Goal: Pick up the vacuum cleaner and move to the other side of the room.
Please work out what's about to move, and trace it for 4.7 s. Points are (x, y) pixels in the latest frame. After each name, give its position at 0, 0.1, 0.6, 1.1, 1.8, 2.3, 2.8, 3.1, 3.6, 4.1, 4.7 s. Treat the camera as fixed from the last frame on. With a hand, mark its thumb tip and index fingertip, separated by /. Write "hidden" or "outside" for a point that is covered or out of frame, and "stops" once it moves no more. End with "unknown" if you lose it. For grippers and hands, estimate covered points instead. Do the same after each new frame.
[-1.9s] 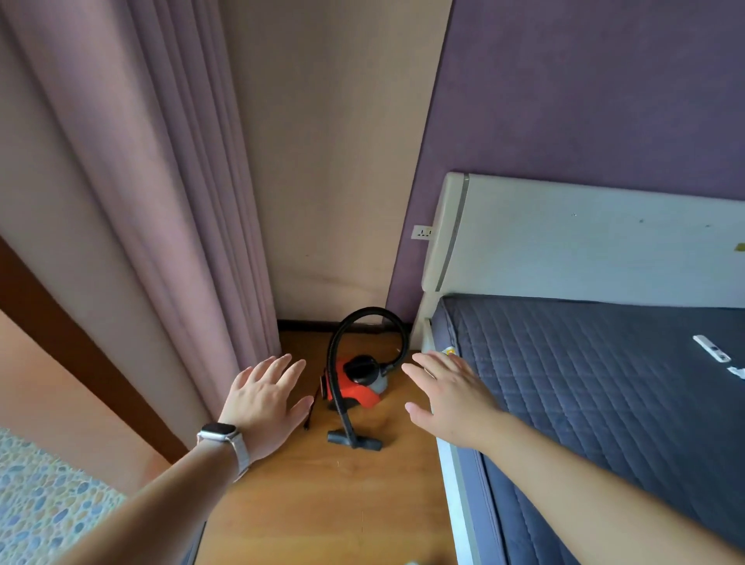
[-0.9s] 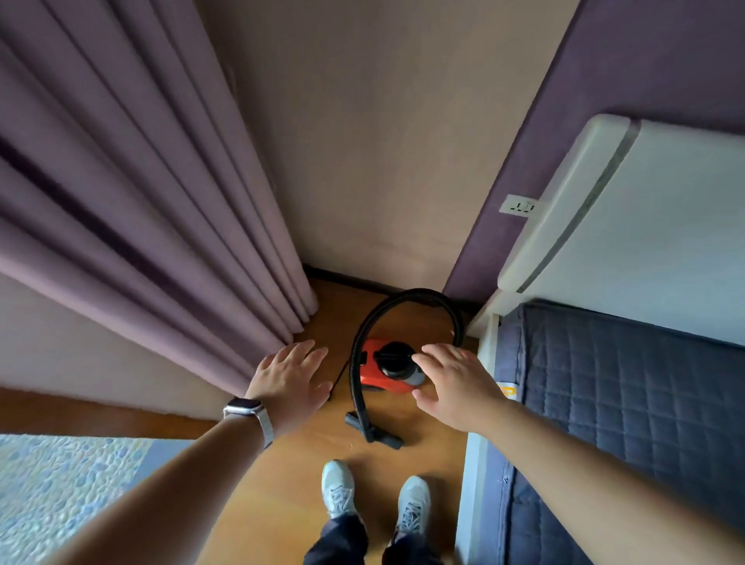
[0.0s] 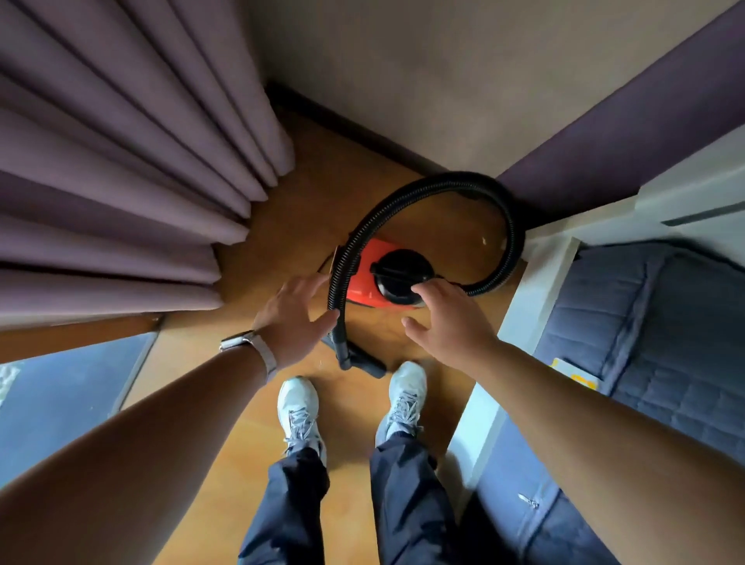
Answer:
red canister vacuum cleaner: (382, 276) (382, 276) (382, 276) (379, 276) (391, 310) (355, 333) (221, 379) (166, 454) outside hidden hidden
black ribbed vacuum hose with nozzle: (419, 189) (419, 189) (420, 193) (418, 196) (465, 172) outside hidden hidden hidden hidden hidden
left hand: (335, 313)/(327, 276) (347, 312)/(336, 279) (359, 289)/(345, 271) (361, 279)/(352, 276) (349, 293)/(334, 300) (181, 286)/(108, 293) unknown
right hand: (405, 321)/(415, 292) (409, 319)/(417, 293) (397, 288)/(402, 266) (383, 279)/(397, 277) (396, 315)/(419, 313) (355, 391)/(415, 372) unknown

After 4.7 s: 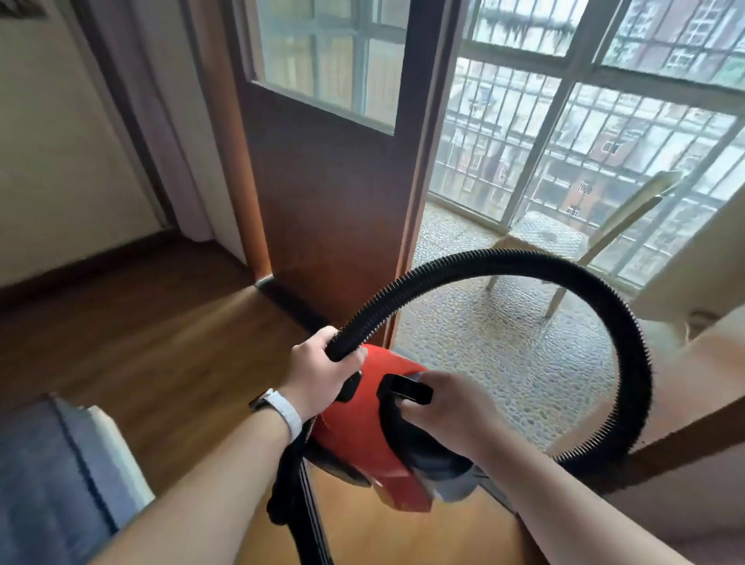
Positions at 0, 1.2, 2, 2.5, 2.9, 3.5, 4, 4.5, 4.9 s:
red canister vacuum cleaner: (378, 425) (246, 253) (77, 207) (21, 173) outside outside outside outside outside
black ribbed vacuum hose with nozzle: (506, 262) (262, 129) (92, 99) (14, 80) outside outside outside outside outside
left hand: (360, 350)/(348, 357) (205, 208)/(198, 220) (34, 174)/(25, 191) outside outside outside outside outside outside
right hand: (401, 401)/(413, 397) (248, 233)/(258, 233) (77, 187)/(94, 191) (18, 159)/(35, 164) outside outside outside outside outside

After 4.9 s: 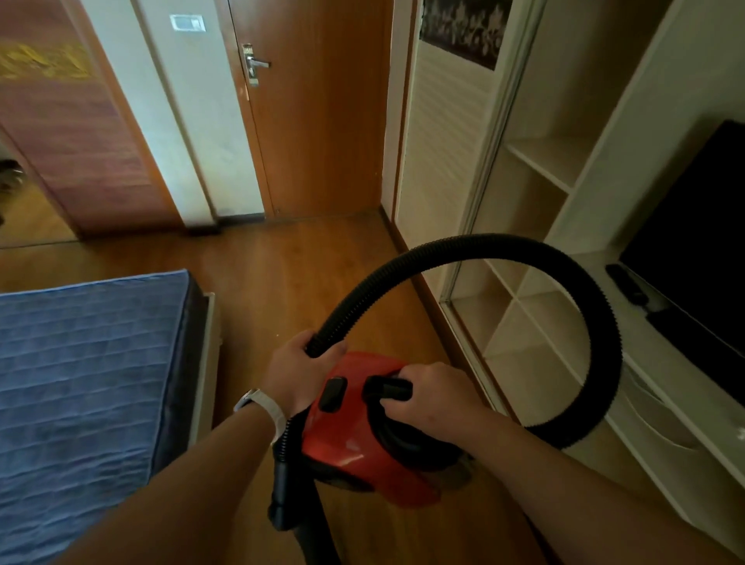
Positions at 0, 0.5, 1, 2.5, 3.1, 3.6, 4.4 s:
red canister vacuum cleaner: (369, 428) (303, 294) (303, 217) (192, 130) (166, 103) (116, 111) (28, 105)
black ribbed vacuum hose with nozzle: (483, 246) (383, 169) (351, 124) (208, 66) (164, 48) (101, 55) (3, 58)
left hand: (344, 343)/(333, 357) (286, 246)/(277, 258) (282, 181)/(277, 191) (172, 108)/(169, 117) (139, 91)/(138, 97) (86, 97)/(84, 104) outside
right hand: (378, 400)/(395, 398) (313, 273)/(324, 276) (308, 200)/(315, 206) (192, 119)/(202, 123) (164, 96)/(172, 96) (113, 104)/(120, 104) (26, 98)/(33, 103)

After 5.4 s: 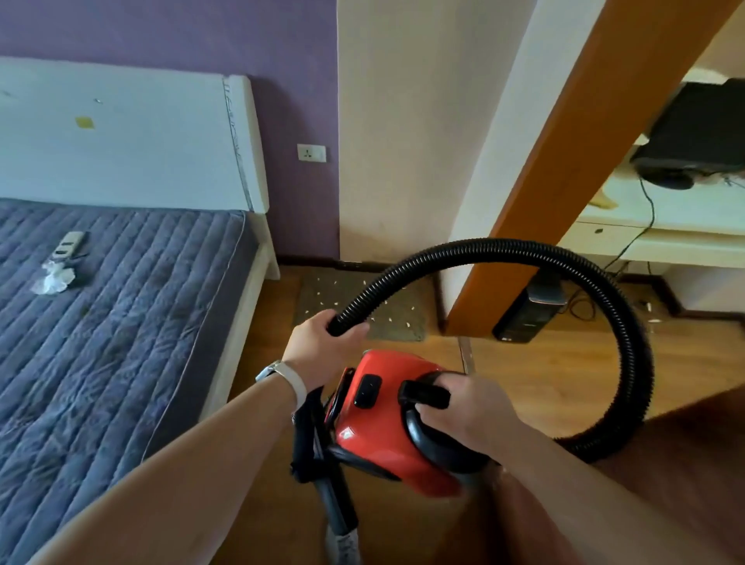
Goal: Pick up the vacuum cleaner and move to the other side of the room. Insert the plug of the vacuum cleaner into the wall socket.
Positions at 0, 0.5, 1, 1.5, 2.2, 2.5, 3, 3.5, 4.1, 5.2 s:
red canister vacuum cleaner: (398, 419) (368, 339) (343, 309) (331, 343) (342, 361) stops
black ribbed vacuum hose with nozzle: (501, 252) (436, 197) (385, 184) (366, 242) (371, 277) (379, 274) (376, 270) (377, 267) (378, 268) (366, 272)
left hand: (365, 324)/(352, 335) (334, 241)/(324, 251) (319, 216)/(311, 225) (313, 273)/(305, 284) (327, 308)/(322, 315) (332, 308)/(329, 316) (335, 301)/(334, 307) (334, 297)/(337, 303) (302, 331)/(300, 333) (289, 339)/(289, 341)
right hand: (419, 400)/(433, 406) (378, 281)/(389, 288) (353, 252)/(368, 255) (333, 298)/(344, 302) (336, 333)/(343, 332) (341, 333)/(347, 332) (327, 325)/(333, 318) (333, 321)/(340, 318) (348, 329)/(356, 325) (326, 328)/(330, 313)

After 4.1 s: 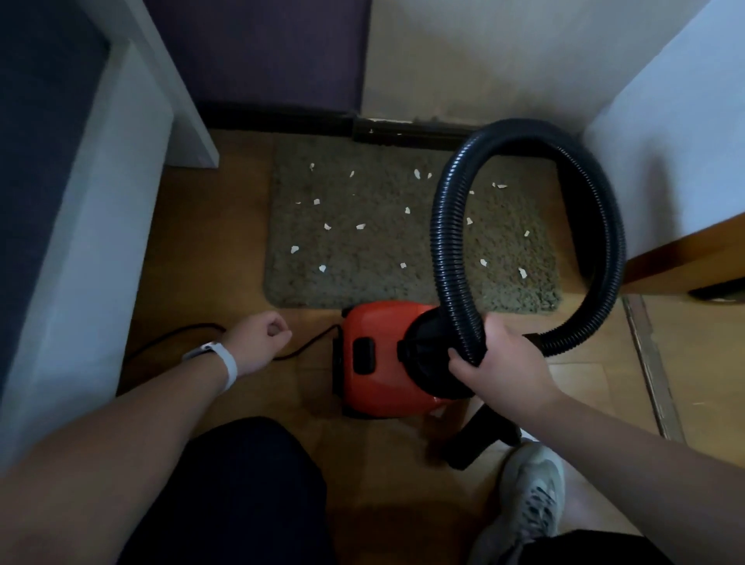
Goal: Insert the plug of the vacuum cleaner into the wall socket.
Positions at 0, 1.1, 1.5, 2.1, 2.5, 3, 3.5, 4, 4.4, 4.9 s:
black ribbed vacuum hose with nozzle: (501, 134) (466, 147) (463, 150) (479, 180) stops
black power cord with plug: (175, 333) (163, 329) (211, 298) (256, 247) outside outside hidden hidden hidden hidden
left hand: (290, 330)/(287, 334) (258, 335)/(258, 335) (291, 305)/(298, 287) (275, 272)/(290, 262) (331, 283)/(326, 244) outside unknown
right hand: (448, 348)/(475, 337) (373, 343)/(384, 295) (365, 344)/(368, 301) (325, 178)/(306, 203) (309, 72)/(301, 80) outside unknown

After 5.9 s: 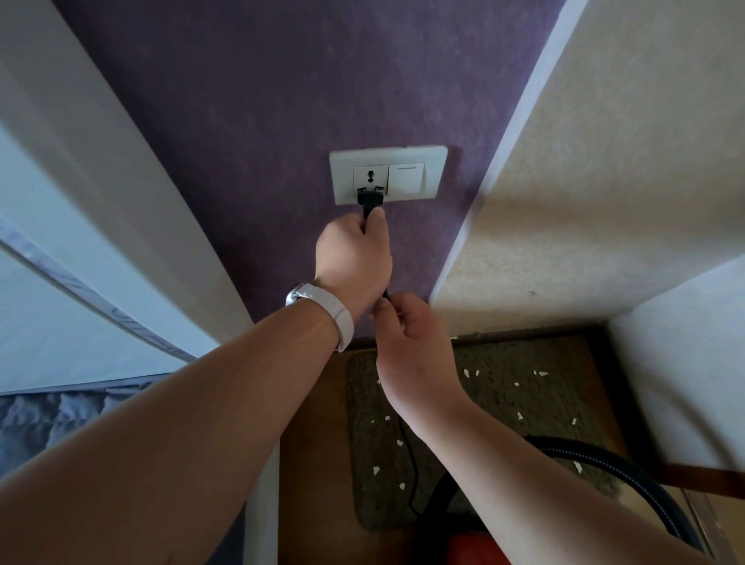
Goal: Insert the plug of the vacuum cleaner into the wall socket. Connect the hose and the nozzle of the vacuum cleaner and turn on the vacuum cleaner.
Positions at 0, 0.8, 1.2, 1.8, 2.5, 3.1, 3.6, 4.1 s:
red canister vacuum cleaner: (475, 550) (475, 550) (475, 550) (475, 550) outside (477, 564) (479, 560) outside
black ribbed vacuum hose with nozzle: (556, 447) (556, 447) (556, 447) (556, 447) (508, 441) (510, 418) (516, 431) (435, 498)
black power cord with plug: (370, 200) (375, 209) (341, 388) stops
left hand: (374, 205)/(373, 246) (399, 262)/(390, 289) (419, 477)/(414, 460) outside outside outside outside outside
right hand: (378, 298)/(367, 322) (414, 316)/(402, 323) (455, 470)/(451, 456) outside outside outside outside outside

